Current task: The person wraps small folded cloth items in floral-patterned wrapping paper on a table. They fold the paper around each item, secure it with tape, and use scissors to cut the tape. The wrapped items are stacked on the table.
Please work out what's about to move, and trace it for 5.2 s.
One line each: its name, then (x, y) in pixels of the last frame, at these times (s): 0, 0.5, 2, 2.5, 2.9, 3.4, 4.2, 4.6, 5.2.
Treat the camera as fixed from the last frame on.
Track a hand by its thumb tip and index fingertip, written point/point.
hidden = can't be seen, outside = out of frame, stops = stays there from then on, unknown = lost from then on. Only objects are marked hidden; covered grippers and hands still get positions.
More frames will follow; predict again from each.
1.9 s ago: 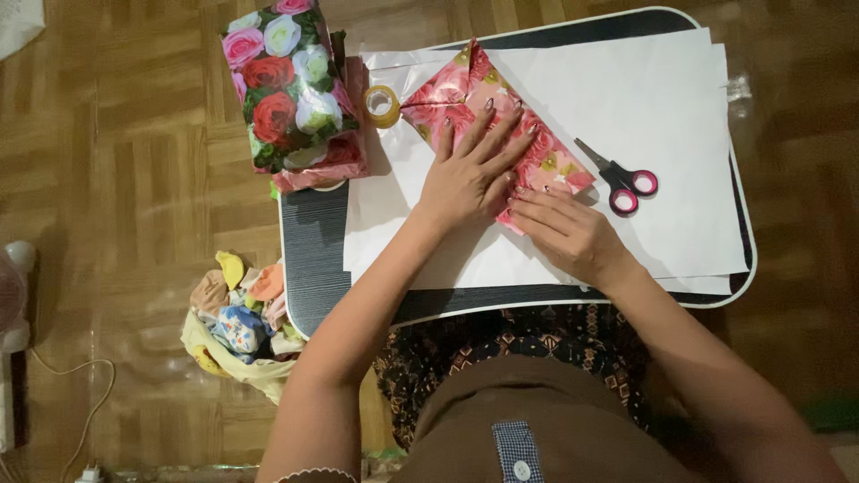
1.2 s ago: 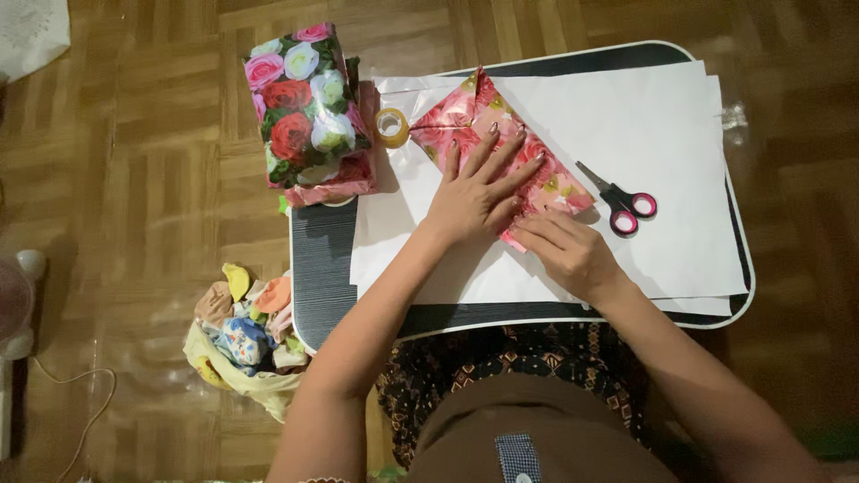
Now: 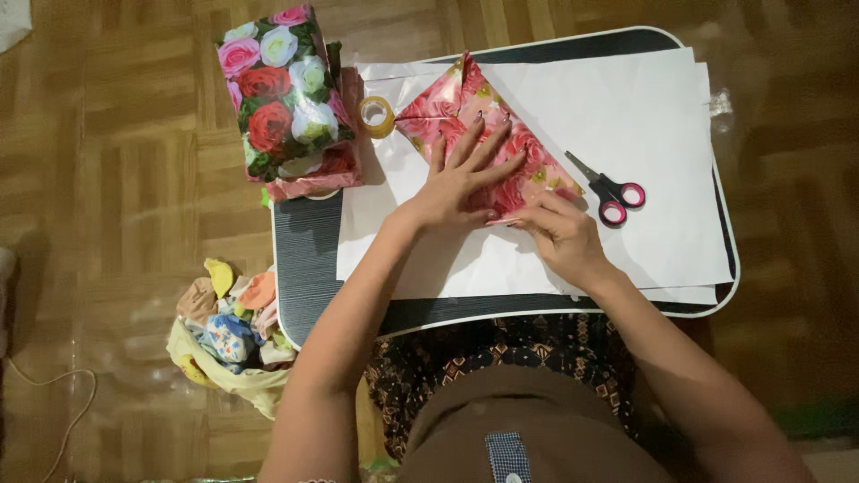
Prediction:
left hand: (491, 223)/(523, 158) (503, 227)/(521, 159) (504, 226)/(517, 139) (503, 226)/(518, 140) (501, 225)/(519, 139) (492, 224)/(518, 139) (490, 225)/(521, 139) (498, 199)/(516, 145) (498, 193)/(502, 128)
right hand: (521, 223)/(512, 214) (520, 204)/(529, 195) (530, 209)/(542, 188) (529, 215)/(546, 192) (516, 215)/(540, 187) (524, 218)/(550, 183) (532, 234)/(531, 197) (531, 226)/(538, 219) (525, 230)/(536, 227)

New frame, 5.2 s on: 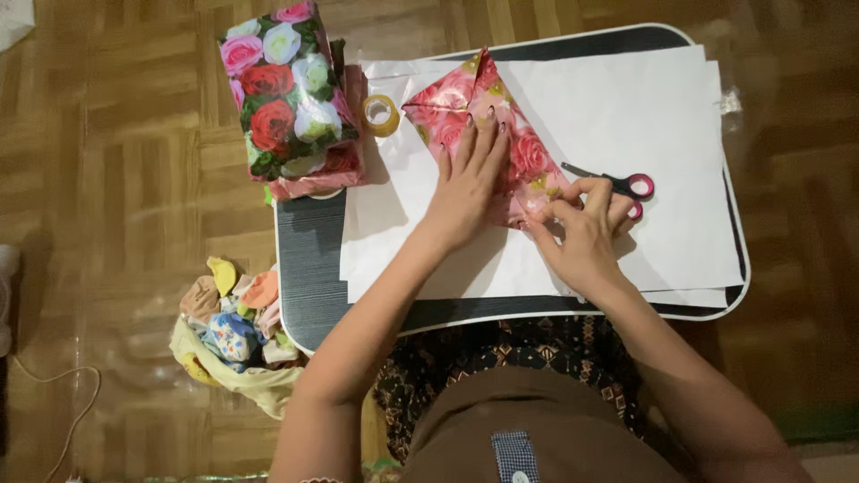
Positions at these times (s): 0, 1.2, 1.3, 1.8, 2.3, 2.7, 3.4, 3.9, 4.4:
pink rose-patterned paper parcel: (489, 145) (495, 138) (496, 138) (501, 134) stops
left hand: (502, 192)/(508, 126) (494, 252)/(492, 220) (493, 260)/(489, 231) (509, 251)/(495, 219) (502, 244)/(501, 231) (506, 241)/(500, 234) (499, 224)/(485, 223) (502, 222)/(488, 225) (510, 235)/(494, 227)
right hand: (529, 229)/(541, 226) (533, 229)/(506, 224) (536, 227)/(510, 227) (527, 216)/(506, 211) (525, 217)/(517, 217) (524, 214)/(517, 215) (513, 205)/(509, 181) (517, 199)/(533, 156) (528, 224)/(528, 195)

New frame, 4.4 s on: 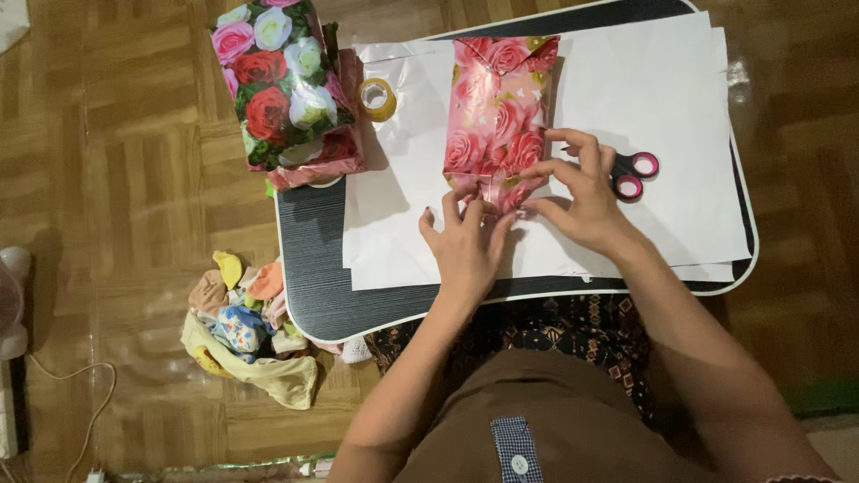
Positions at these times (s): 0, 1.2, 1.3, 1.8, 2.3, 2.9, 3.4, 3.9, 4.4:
left hand: (511, 221)/(493, 213) (509, 223)/(508, 209) (512, 221)/(505, 214) (511, 221)/(498, 223) (504, 213)/(493, 216) (509, 210)/(491, 207) (507, 206)/(493, 194) (506, 204)/(500, 196) (485, 224)/(498, 201)
right hand: (528, 208)/(526, 178) (536, 205)/(526, 198) (533, 203)/(531, 193) (525, 198)/(538, 192) (519, 192)/(536, 180) (520, 184)/(551, 161) (509, 180)/(549, 151) (514, 178)/(547, 152) (538, 209)/(518, 190)

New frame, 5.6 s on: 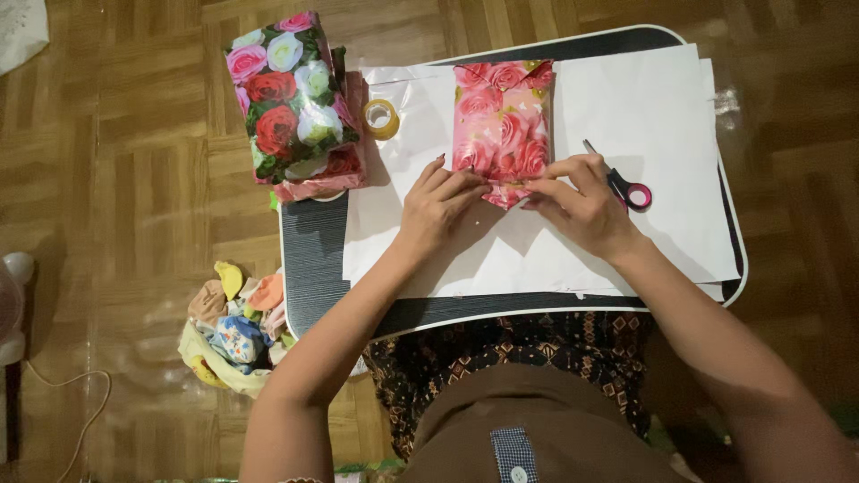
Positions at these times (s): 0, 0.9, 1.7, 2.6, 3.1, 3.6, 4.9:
pink rose-patterned paper parcel: (503, 129) (508, 150) (511, 148) (507, 147) (499, 148) (508, 148) (505, 141)
yellowish tape roll: (380, 118) (380, 118) (380, 118) (380, 118) (380, 118) (380, 113) (484, 170)
left hand: (471, 203)/(486, 187) (494, 219)/(493, 206) (500, 184)/(471, 169) (498, 168)/(478, 154) (487, 207)/(489, 178) (493, 204)/(489, 192) (448, 180)/(439, 148)
right hand: (534, 205)/(534, 186) (526, 213)/(527, 202) (523, 185)/(534, 187) (519, 183)/(518, 157) (501, 178)/(507, 157) (413, 114)/(393, 108) (491, 177)/(495, 175)

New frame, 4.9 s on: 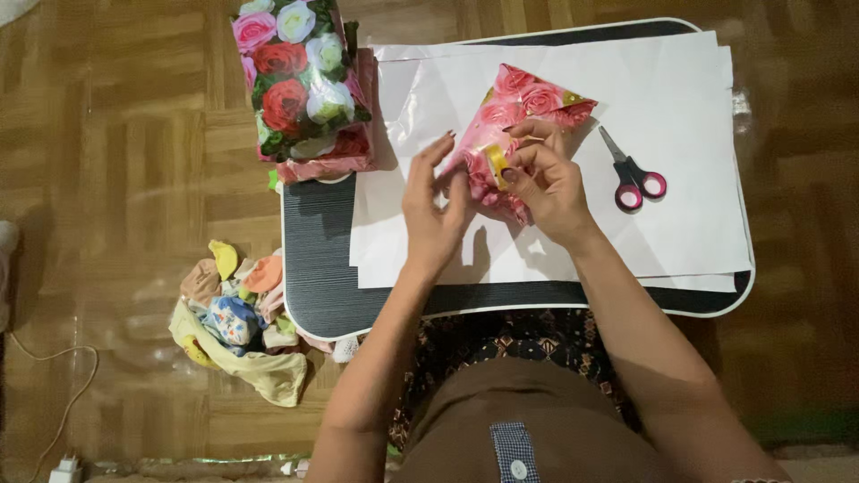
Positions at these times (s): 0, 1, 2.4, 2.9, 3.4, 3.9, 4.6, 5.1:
yellowish tape roll: (498, 166) (498, 174) (531, 156) hidden hidden hidden (533, 165) (529, 162)
left hand: (459, 175)/(451, 141) (489, 165)/(491, 154) (508, 193)/(492, 162) (512, 193)/(490, 156) (511, 193)/(491, 153) (512, 191)/(498, 158) (509, 190)/(497, 169) (507, 191)/(502, 168)
right hand: (503, 173)/(506, 172) (501, 182)/(518, 166) (536, 132)/(530, 130) (520, 160)/(533, 158) (513, 165)/(517, 158) (515, 164)/(510, 153) (538, 180)/(528, 157) (540, 169)/(524, 149)

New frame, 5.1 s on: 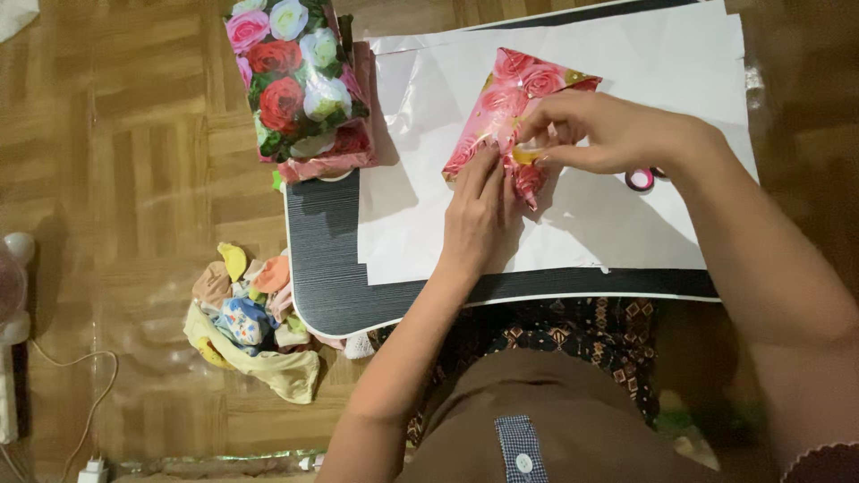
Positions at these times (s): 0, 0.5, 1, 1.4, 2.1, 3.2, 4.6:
yellowish tape roll: (529, 153) (540, 126) (541, 126) (546, 120) (529, 126) (522, 125) (537, 116)
black and pink scissors: (643, 173) (643, 173) (643, 173) (643, 173) (635, 145) (546, 190) (641, 120)
left hand: (509, 184)/(502, 160) (511, 184)/(504, 159) (509, 194)/(514, 152) (513, 180)/(512, 154) (521, 132)/(511, 123) (514, 125)/(509, 111) (506, 120)/(522, 130)
right hand: (541, 159)/(524, 140) (542, 126)/(530, 123) (543, 129)/(533, 121) (549, 141)/(533, 120) (607, 153)/(636, 111) (532, 219)/(549, 181) (550, 143)/(560, 130)

